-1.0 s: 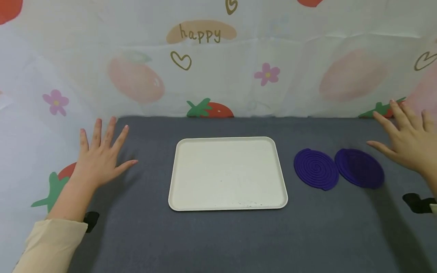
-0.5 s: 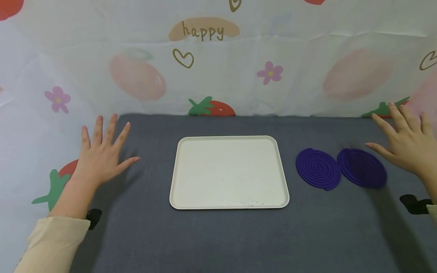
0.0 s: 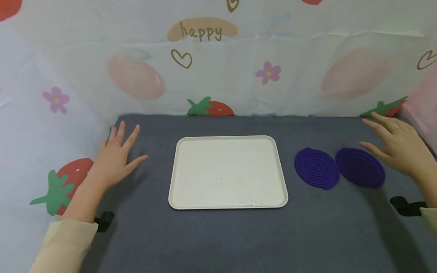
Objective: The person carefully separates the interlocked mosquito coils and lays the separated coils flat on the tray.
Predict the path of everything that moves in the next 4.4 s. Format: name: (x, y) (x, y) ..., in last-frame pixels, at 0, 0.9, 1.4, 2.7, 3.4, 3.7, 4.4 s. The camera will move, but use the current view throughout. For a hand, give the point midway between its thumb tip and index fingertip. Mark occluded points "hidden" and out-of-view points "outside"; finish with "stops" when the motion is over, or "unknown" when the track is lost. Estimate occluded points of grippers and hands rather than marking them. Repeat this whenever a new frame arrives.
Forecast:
purple spiral mosquito coil: (317, 168) (317, 168) (317, 168) (317, 168) (321, 165) (322, 163) (329, 160)
purple spiral mosquito coil: (317, 168) (317, 168) (317, 168) (317, 168) (321, 165) (322, 163) (329, 160)
left hand: (146, 141) (186, 174) (234, 201) (297, 177) (297, 178) (298, 179) (302, 178)
right hand: (349, 133) (317, 151) (313, 152) (320, 149) (325, 146) (328, 146) (336, 143)

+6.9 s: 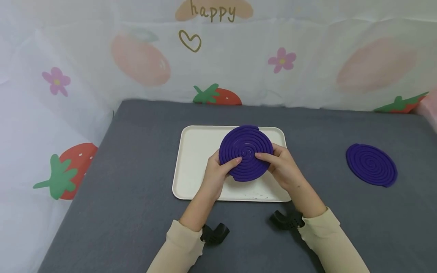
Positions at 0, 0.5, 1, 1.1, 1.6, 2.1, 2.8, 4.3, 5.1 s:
purple spiral mosquito coil: (246, 153) (244, 155) (246, 155) (246, 155) (246, 156) (246, 156) (245, 156) (249, 158) (256, 154)
purple spiral mosquito coil: (246, 153) (244, 155) (246, 155) (246, 155) (246, 156) (246, 156) (245, 156) (250, 158) (257, 154)
left hand: (235, 151) (237, 156) (237, 156) (238, 157) (238, 158) (239, 159) (239, 157) (239, 159) (235, 156)

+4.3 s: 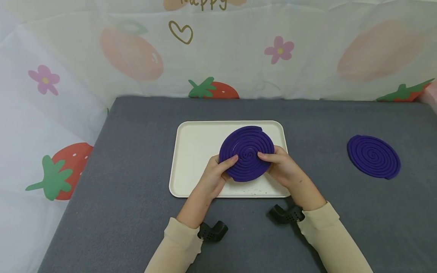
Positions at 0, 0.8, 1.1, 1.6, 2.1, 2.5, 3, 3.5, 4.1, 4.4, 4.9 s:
purple spiral mosquito coil: (246, 154) (253, 149) (253, 150) (252, 150) (247, 146) (247, 146) (247, 145) (248, 145) (245, 143) (243, 143) (239, 141)
purple spiral mosquito coil: (247, 154) (254, 149) (255, 150) (254, 151) (248, 146) (249, 147) (248, 146) (250, 146) stops
left hand: (236, 155) (232, 152) (234, 154) (237, 158) (233, 153) (231, 151) (231, 151) (232, 151) (230, 149) stops
right hand: (248, 150) (256, 144) (257, 144) (256, 145) (259, 141) (262, 137) (263, 137) (264, 136) (265, 134) (265, 135) (261, 140)

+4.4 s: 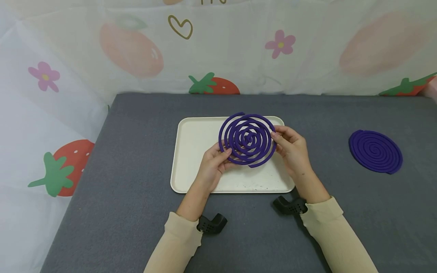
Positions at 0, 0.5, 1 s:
purple spiral mosquito coil: (244, 139) (240, 137) (231, 134)
purple spiral mosquito coil: (251, 140) (253, 140) (261, 135)

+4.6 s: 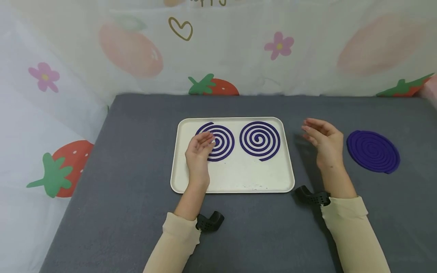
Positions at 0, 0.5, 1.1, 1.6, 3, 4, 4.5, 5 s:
purple interlocked mosquito coil pair: (374, 152) (374, 152) (374, 152) (374, 152) (377, 151) (346, 149) (322, 149) (301, 155)
left hand: (210, 138) (259, 154) (318, 167) (334, 157) (333, 152) (316, 152) (297, 150) (277, 154)
right hand: (298, 124) (344, 133) (377, 139) (393, 146) (387, 147) (350, 143) (324, 143) (297, 151)

